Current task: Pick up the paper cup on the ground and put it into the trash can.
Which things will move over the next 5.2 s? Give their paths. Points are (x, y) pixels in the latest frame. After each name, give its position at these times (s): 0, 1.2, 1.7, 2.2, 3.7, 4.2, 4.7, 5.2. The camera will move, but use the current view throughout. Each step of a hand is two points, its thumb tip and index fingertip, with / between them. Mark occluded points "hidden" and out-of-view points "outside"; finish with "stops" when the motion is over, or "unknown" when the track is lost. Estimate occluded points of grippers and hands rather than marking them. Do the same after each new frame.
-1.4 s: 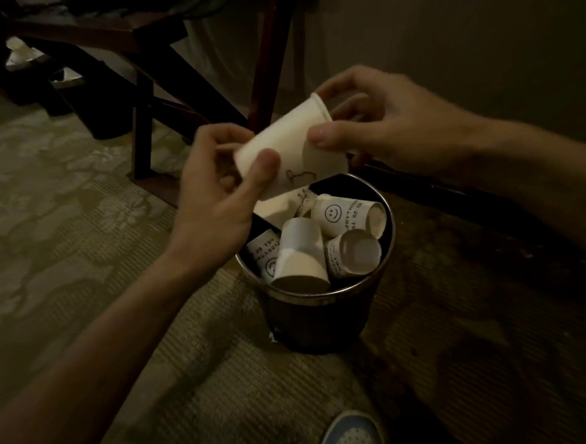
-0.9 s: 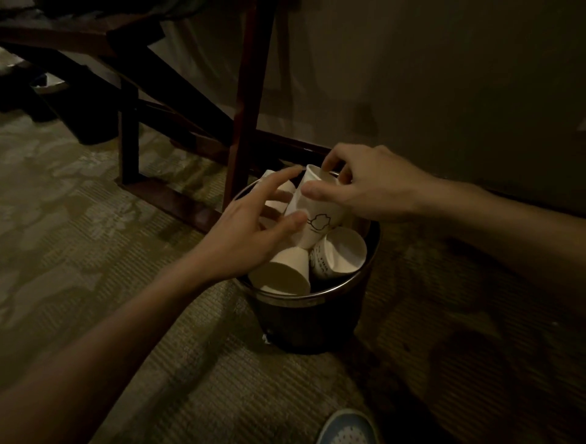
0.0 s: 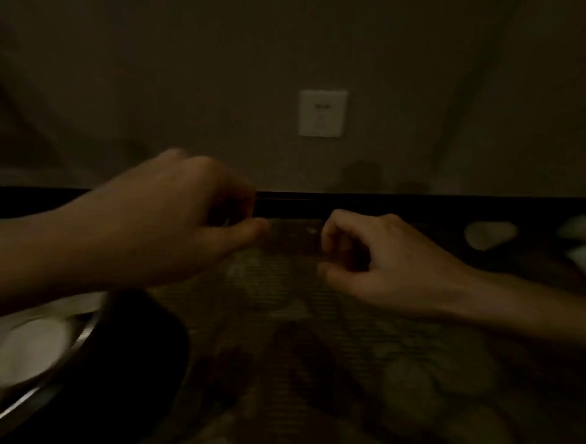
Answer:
white paper cup with blue lettering: (490, 235) (516, 230) (567, 298) (553, 321) (536, 308) outside hidden hidden
smiley-face paper cup: hidden outside outside outside (578, 294) outside hidden hidden
left hand: (268, 216)/(247, 228) (518, 235)/(494, 242) (552, 266)/(540, 274) (573, 287)/(550, 295) (580, 270)/(557, 287) outside unknown
right hand: (303, 271)/(311, 255) (510, 260)/(505, 240) outside outside outside outside unknown

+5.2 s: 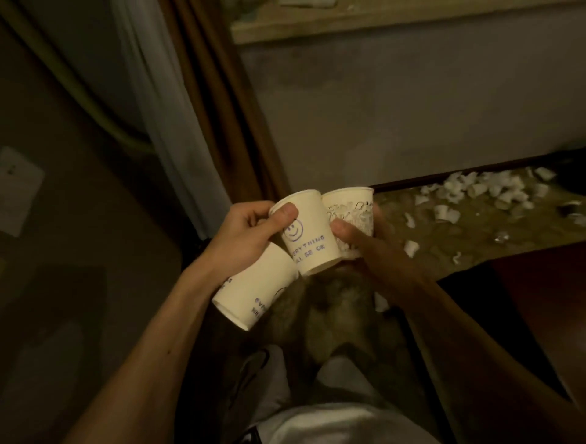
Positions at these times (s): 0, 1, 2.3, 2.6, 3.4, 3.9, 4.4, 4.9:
white paper cup with blue lettering: (256, 287) (436, 97) outside outside outside outside outside outside
smiley-face paper cup: (307, 232) (507, 93) outside outside outside outside outside outside
doodle-patterned paper cup: (351, 221) (559, 102) outside outside outside outside outside outside
left hand: (289, 211)/(295, 229) (523, 77)/(513, 85) outside outside outside outside outside outside
right hand: (330, 229)/(335, 207) (520, 103)/(539, 120) outside outside outside outside outside outside

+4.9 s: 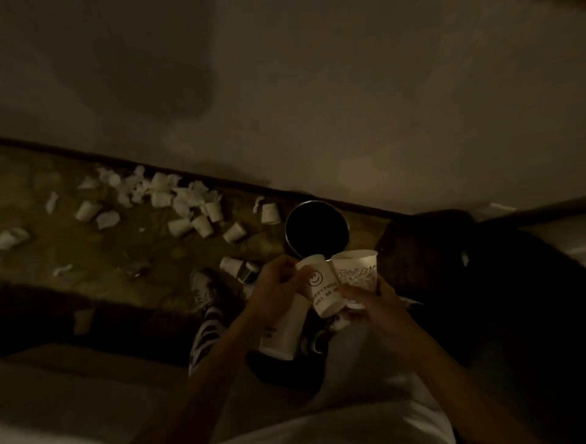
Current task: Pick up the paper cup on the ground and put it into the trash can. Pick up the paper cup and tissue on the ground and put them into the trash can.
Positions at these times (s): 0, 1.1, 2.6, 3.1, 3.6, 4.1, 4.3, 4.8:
white paper cup with blue lettering: (285, 330) (283, 277) hidden hidden hidden hidden hidden hidden
smiley-face paper cup: (320, 286) (290, 249) hidden hidden hidden hidden hidden hidden
doodle-patterned paper cup: (356, 276) (315, 230) hidden hidden hidden hidden hidden hidden
small red scrap: hidden hidden (285, 279) (287, 283) (288, 287) (291, 292) (283, 290) hidden
small crumpled white tissue: hidden (250, 285) (250, 285) (250, 285) (250, 285) (254, 281) (262, 287) (252, 274)
left hand: (309, 265)/(305, 272) (277, 239)/(281, 247) (258, 278)/(260, 285) unknown
right hand: (342, 290)/(349, 274) (311, 233)/(325, 225) (289, 294)/(286, 291) (285, 290)/(282, 279) (285, 286)/(287, 282) (290, 295)/(290, 292) (283, 291)/(283, 290) (261, 274)/(257, 276)

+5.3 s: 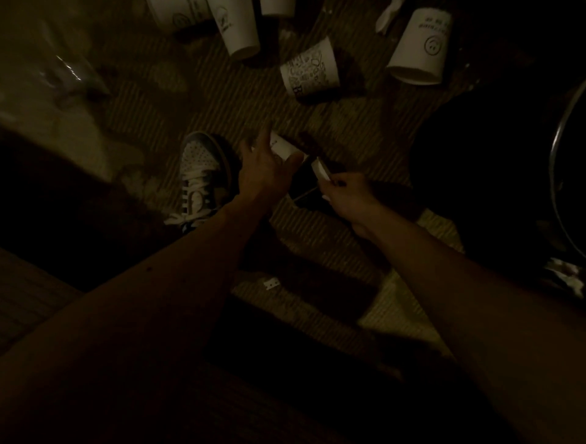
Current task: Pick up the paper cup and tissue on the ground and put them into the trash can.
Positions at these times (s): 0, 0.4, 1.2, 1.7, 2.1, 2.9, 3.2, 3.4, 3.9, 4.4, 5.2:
smiley-face paper cup: (285, 149) (277, 190) outside outside outside hidden hidden hidden hidden hidden hidden
black patterned paper cup: (309, 182) (315, 198) outside outside hidden hidden hidden hidden hidden hidden hidden
doodle-patterned paper cup: (310, 70) (310, 70) (310, 70) (310, 70) (310, 70) (310, 70) (318, 65) (328, 80) (303, 52) (203, 20) outside
smiley-face paper cup: (422, 47) (422, 47) (422, 47) (422, 47) (422, 47) (422, 47) (412, 40) (419, 57) (393, 45) (271, 14) hidden
left hand: (298, 152)/(265, 124) (290, 174)/(245, 167) outside outside outside (265, 94)/(261, 74) (313, 65)/(308, 38) (324, 86)/(324, 33) (317, 69)/(306, 45) outside unknown
right hand: (319, 178)/(320, 178) (328, 192)/(328, 196) unknown

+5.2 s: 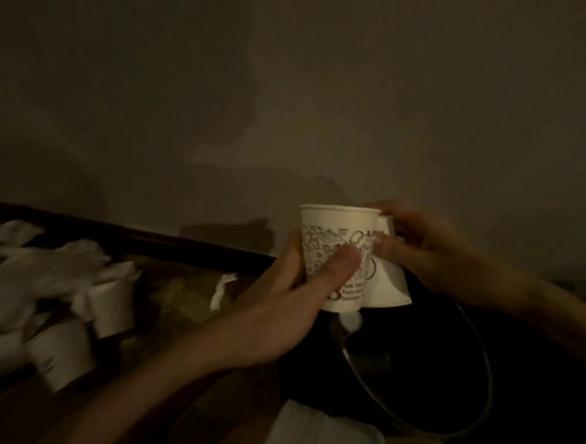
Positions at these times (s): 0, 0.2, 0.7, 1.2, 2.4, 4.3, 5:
doodle-patterned paper cup: (337, 256) (383, 283) hidden hidden hidden hidden hidden
smiley-face paper cup: (384, 267) (420, 325) (411, 344) hidden hidden hidden hidden
large crumpled white tissue: (41, 279) (41, 279) (41, 279) (41, 279) outside outside (145, 258)
crumpled white tissue piece: hidden hidden hidden hidden (9, 276) (18, 248) hidden
left hand: (344, 246)/(337, 229) (422, 309)/(385, 266) (352, 291)/(324, 294) (96, 305)/(86, 300) outside outside unknown
right hand: (367, 242)/(348, 220) (404, 289)/(388, 271) (382, 281)/(386, 285) (134, 293)/(129, 290) outside outside/(12, 270) unknown

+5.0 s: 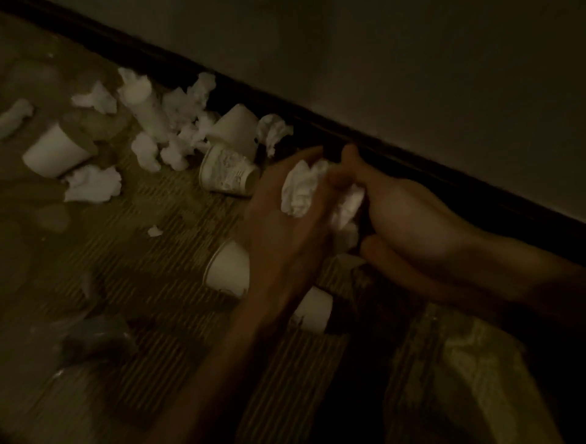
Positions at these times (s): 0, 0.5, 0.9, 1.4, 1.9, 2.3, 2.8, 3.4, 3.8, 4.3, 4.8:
twisted strip of tissue: hidden (494, 257) (494, 257) (494, 257) (494, 257) (477, 260) (408, 250) (374, 242) (375, 227) (338, 276) (331, 273)
plain white paper cup: (351, 236) (351, 236) (351, 236) (351, 236) (351, 236) (351, 236) (351, 236) (348, 244) (352, 272) (327, 307) (322, 303)
white paper cup with smiley and lettering: (229, 270) (229, 270) (229, 270) (229, 270) (229, 270) (229, 270) (229, 270) (229, 270) (229, 270) (240, 269) (207, 292)

